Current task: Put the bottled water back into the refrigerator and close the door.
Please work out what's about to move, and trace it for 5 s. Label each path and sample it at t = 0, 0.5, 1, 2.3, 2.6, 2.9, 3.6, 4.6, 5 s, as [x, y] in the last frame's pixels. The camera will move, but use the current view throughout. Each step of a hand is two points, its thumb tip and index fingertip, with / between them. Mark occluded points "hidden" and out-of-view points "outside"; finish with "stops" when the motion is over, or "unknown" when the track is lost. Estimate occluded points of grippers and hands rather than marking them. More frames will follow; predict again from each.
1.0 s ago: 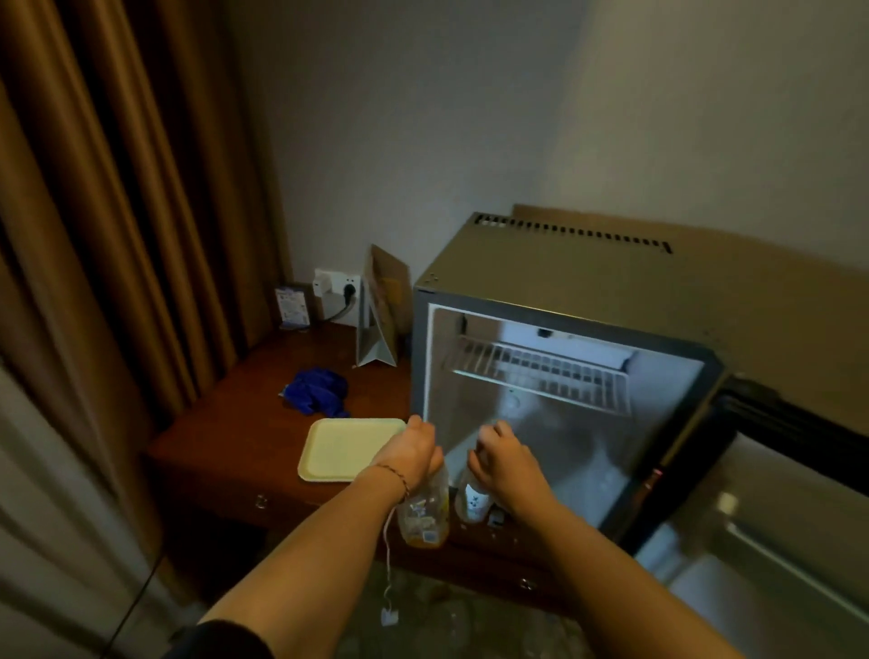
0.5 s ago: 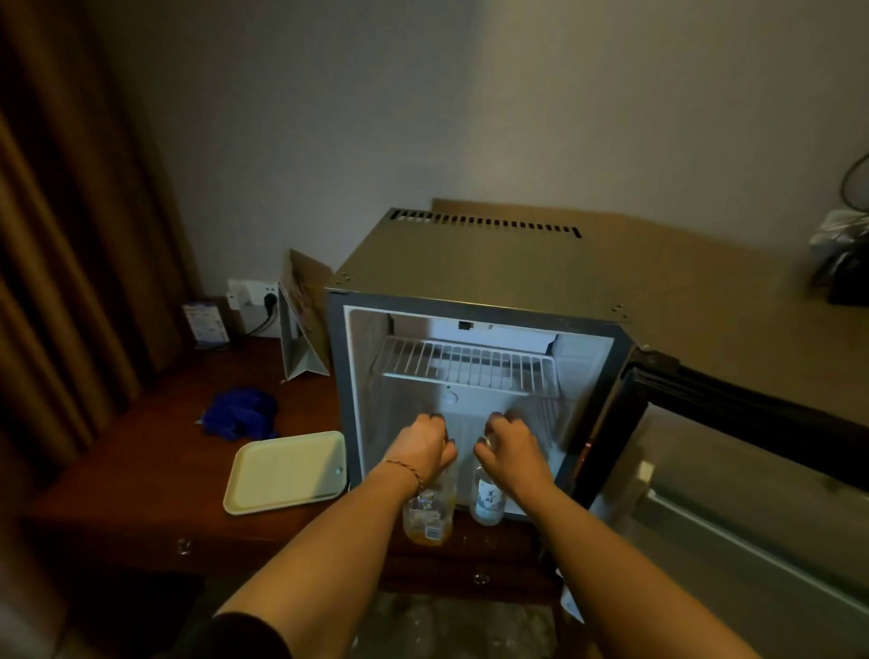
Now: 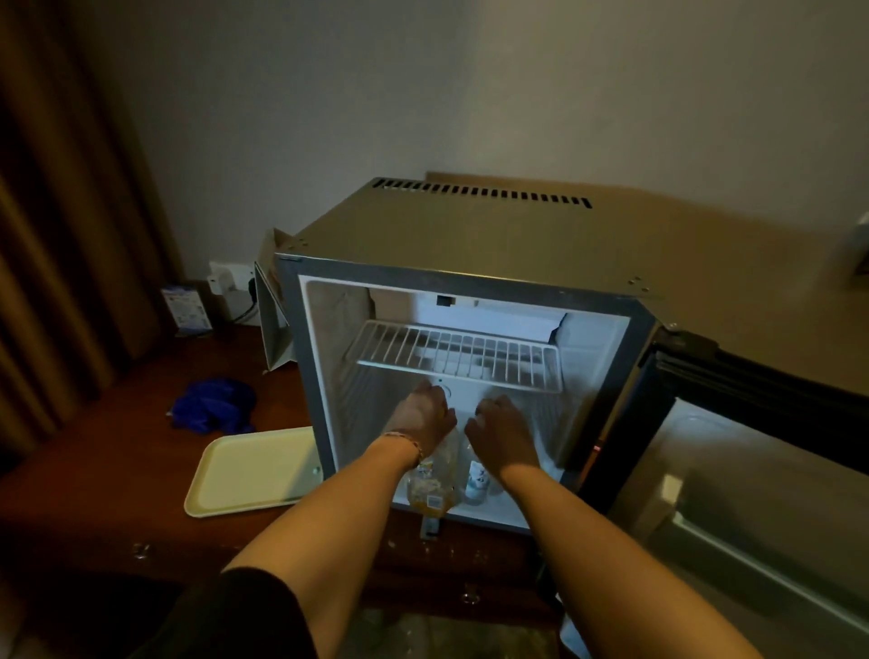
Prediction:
clear bottle with yellow drink and green cap: [432, 473] [442, 445] [444, 430] [453, 435] [453, 435] [453, 435] [453, 435] hidden hidden
clear water bottle with white label: [477, 472] [483, 444] [484, 435] [491, 429] [491, 429] [491, 429] [491, 429] hidden hidden
mini fridge door: [740, 510] [740, 510] [740, 510] [740, 510] [740, 510] [788, 592] [755, 657] [448, 535] [462, 453]
left hand: [452, 412]/[440, 411] [459, 388]/[448, 401] [457, 372]/[453, 361] [472, 486]/[430, 450] [601, 563]/[529, 486] [684, 656]/[588, 525] outside/[441, 606] [41, 577]/[86, 493] [168, 390]/[168, 371]
right hand: [474, 420]/[481, 424] [492, 422]/[486, 420] [481, 405]/[478, 410] [512, 504]/[539, 441] [783, 512]/[821, 423] outside outside [166, 621]/[280, 453] [223, 396]/[293, 309]

